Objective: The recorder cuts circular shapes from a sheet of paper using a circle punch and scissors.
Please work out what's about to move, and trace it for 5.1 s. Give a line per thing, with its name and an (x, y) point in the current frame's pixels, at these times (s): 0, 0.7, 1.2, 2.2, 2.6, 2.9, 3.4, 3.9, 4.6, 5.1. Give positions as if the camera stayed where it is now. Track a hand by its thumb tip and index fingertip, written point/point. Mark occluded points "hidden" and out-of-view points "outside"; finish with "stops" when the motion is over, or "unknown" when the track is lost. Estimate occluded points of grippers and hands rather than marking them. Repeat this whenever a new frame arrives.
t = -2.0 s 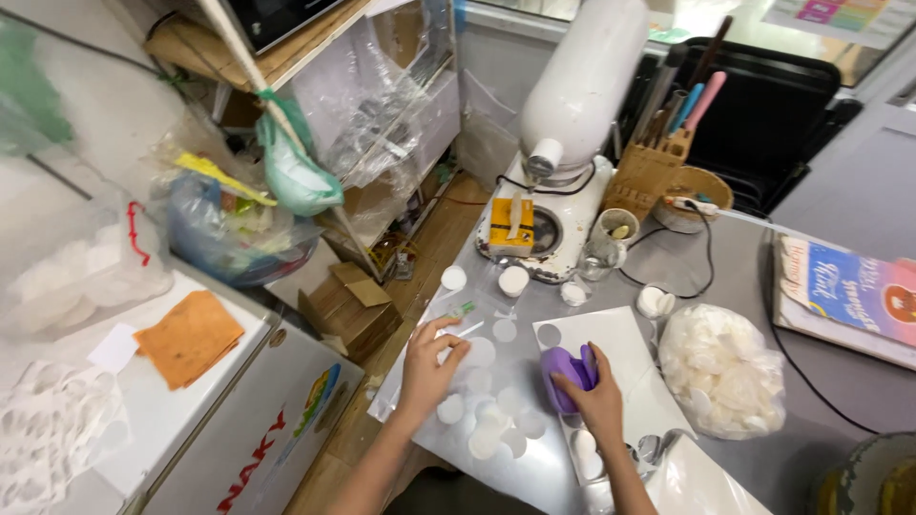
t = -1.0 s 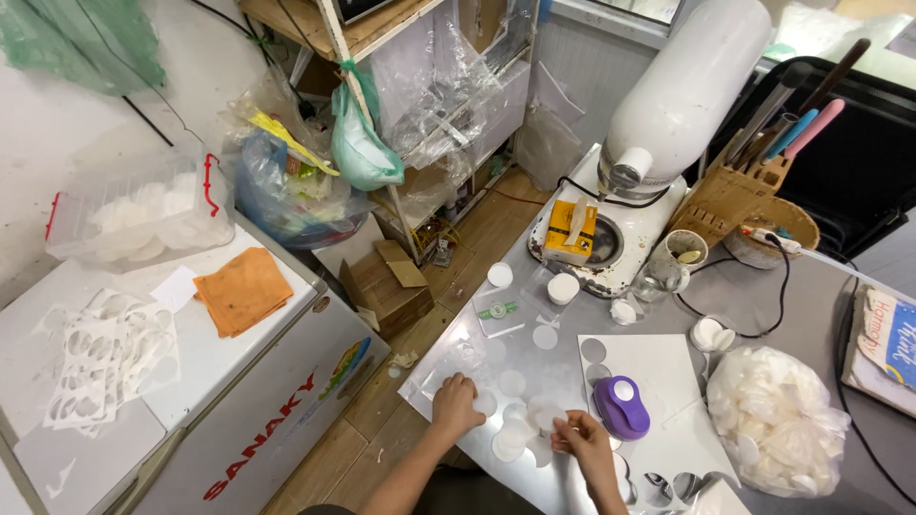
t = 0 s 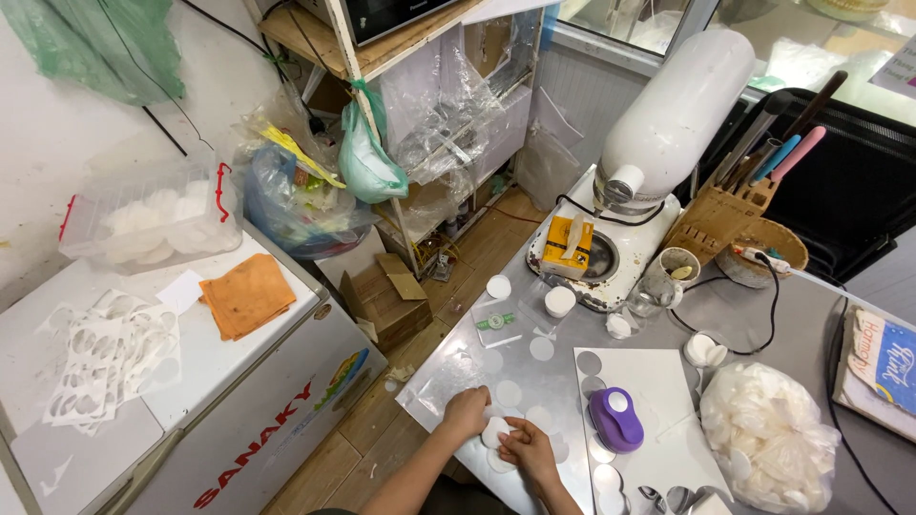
stack of white paper circles: (495, 432) (496, 408) (479, 401) (490, 421) (523, 403) (543, 421) (557, 426) (548, 426) (553, 436) (546, 430)
left hand: (483, 416)/(486, 406) (495, 411)/(484, 404) (471, 420)/(473, 400) (466, 476)/(449, 427) (523, 441)/(499, 398) (553, 452)/(540, 409) (563, 461)/(548, 418) (558, 457)/(542, 422) (564, 460)/(549, 428) (558, 438)/(550, 420)

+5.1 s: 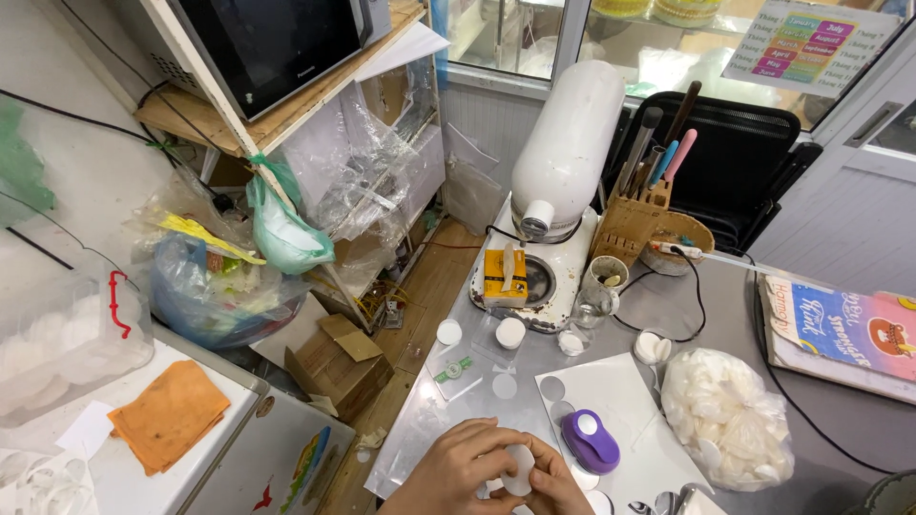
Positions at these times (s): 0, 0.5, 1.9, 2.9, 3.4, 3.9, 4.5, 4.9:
stack of white paper circles: (517, 469) (517, 432) (637, 360) (635, 347) (641, 341) stops
left hand: (516, 493)/(505, 476) (523, 446)/(509, 430) (637, 333)/(645, 330) (650, 329)/(651, 321) unknown
right hand: (534, 469)/(504, 437) (549, 442)/(543, 436) unknown

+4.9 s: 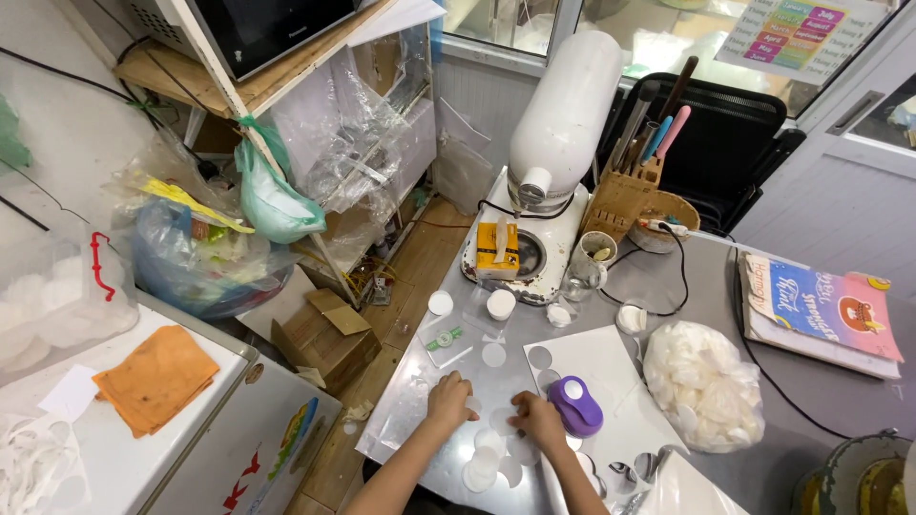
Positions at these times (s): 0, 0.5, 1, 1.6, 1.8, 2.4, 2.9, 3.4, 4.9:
stack of white paper circles: hidden (503, 404) (509, 382) (574, 446) (579, 465) (571, 468) (557, 472) (563, 457) (497, 440)
left hand: (476, 420)/(469, 396) (481, 409)/(464, 383) (506, 382)/(506, 364) (471, 442)/(471, 412) (511, 436)/(507, 399) (515, 483)/(513, 458) (529, 444)/(528, 433) (523, 430)/(523, 420) (483, 443)/(479, 429)
right hand: (508, 423)/(515, 404) (497, 411)/(510, 400) (516, 376)/(503, 364) (578, 437)/(569, 416) (584, 449)/(577, 428) (575, 450)/(563, 438) (554, 447)/(543, 451) (547, 442)/(546, 445) (515, 424)/(491, 424)

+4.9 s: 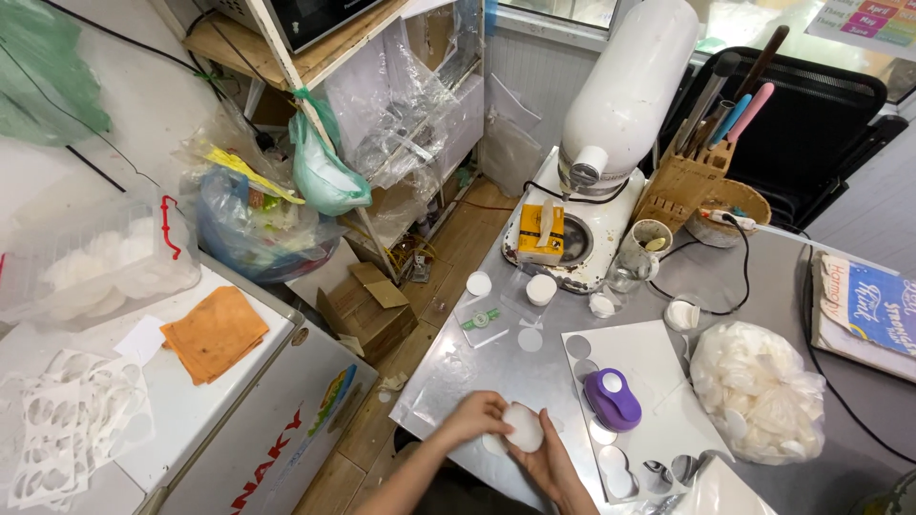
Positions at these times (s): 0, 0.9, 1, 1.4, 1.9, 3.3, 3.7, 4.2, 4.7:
stack of white paper circles: (522, 426) (543, 460) (539, 457) (534, 433) (553, 417) (542, 490) (548, 485) (557, 456) (590, 452)
left hand: (508, 427)/(504, 413) (489, 412)/(483, 398) (489, 404)/(485, 398) (496, 394)/(496, 396) (503, 386)/(504, 391) (524, 427)/(527, 401) (526, 427)/(530, 404) (533, 412)/(526, 398) (531, 438)/(540, 426)
right hand: (542, 413)/(517, 410) (543, 440)/(527, 434) (539, 437)/(523, 432) (524, 419)/(515, 415) (537, 406)/(531, 403) (534, 471)/(530, 469) (541, 464)/(535, 462) (562, 434)/(540, 432) (568, 436)/(560, 433)

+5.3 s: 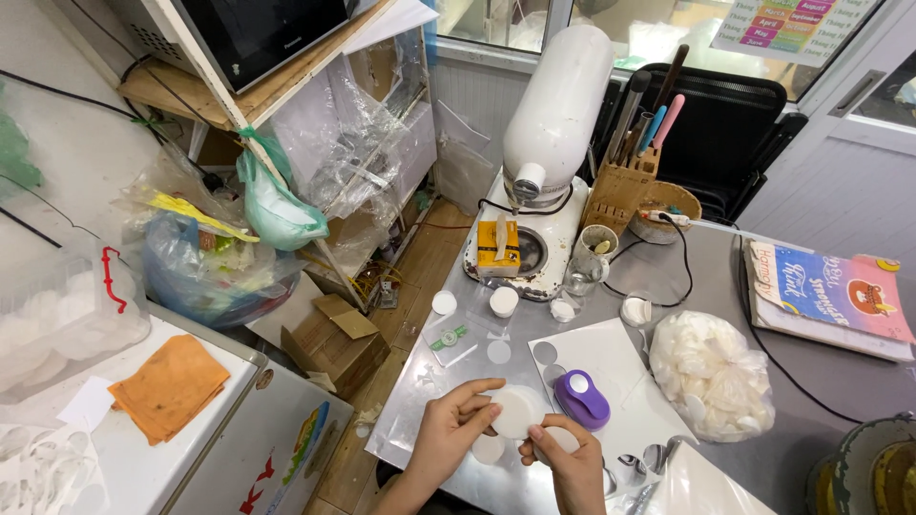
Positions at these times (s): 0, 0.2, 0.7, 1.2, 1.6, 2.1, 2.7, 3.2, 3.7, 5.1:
stack of white paper circles: (557, 442) (554, 439) (528, 431) (519, 421) (528, 411) (502, 299) stops
stack of white paper circles: hidden hidden hidden hidden hidden (474, 462) (486, 453) (491, 453) (491, 424) (516, 437)
left hand: (497, 408)/(498, 382) (504, 420)/(500, 387) (530, 461)/(517, 432) (516, 442)/(514, 418) (522, 430)/(523, 402) (504, 315)/(500, 299) (484, 455)/(488, 431) (486, 466)/(489, 433) (497, 435)/(490, 415) (515, 455)/(517, 410)
right hand: (535, 430)/(531, 426) (543, 423)/(533, 419) (554, 412)/(522, 392) (549, 419)/(512, 409) (548, 420)/(522, 413) (554, 469)/(558, 447) (529, 449)/(538, 425) (519, 457)/(528, 432) (515, 434)/(522, 440) (537, 436)/(504, 429)

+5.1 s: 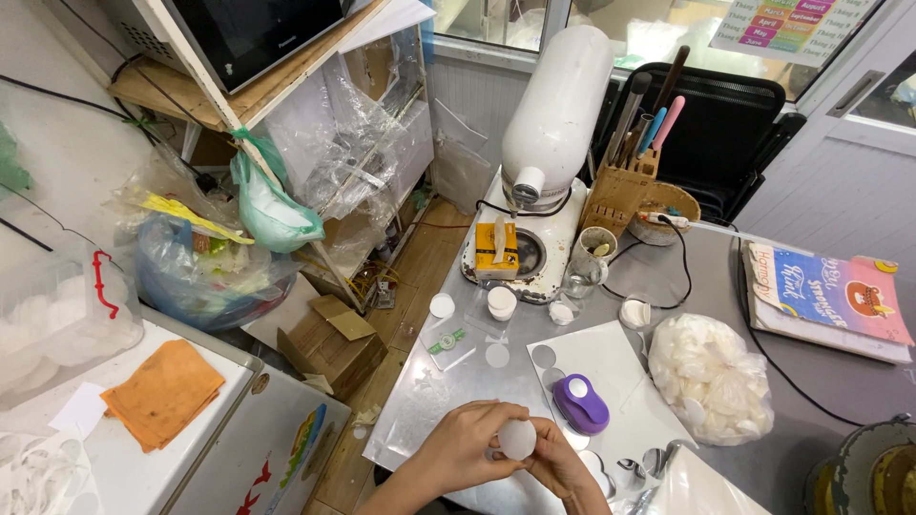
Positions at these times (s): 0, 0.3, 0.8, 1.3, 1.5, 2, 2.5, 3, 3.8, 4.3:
stack of white paper circles: (517, 439) (520, 433) (511, 439) (513, 439) (515, 438) (515, 439) (519, 438) (524, 451) stops
left hand: (519, 462)/(521, 416) (517, 463)/(520, 407) (513, 468)/(518, 419) (523, 476)/(528, 421) (525, 476)/(526, 421) (526, 471)/(525, 420) (528, 476)/(526, 424) (535, 484)/(543, 421) (539, 490)/(548, 425) (538, 489)/(532, 452)
right hand: (540, 441)/(506, 433) (545, 427)/(504, 419) (537, 415)/(513, 424) (543, 421)/(517, 426) (545, 434)/(513, 422) (534, 431)/(523, 423) (549, 435)/(520, 410) (549, 454)/(520, 427) (559, 453)/(524, 431) (560, 447)/(520, 426)

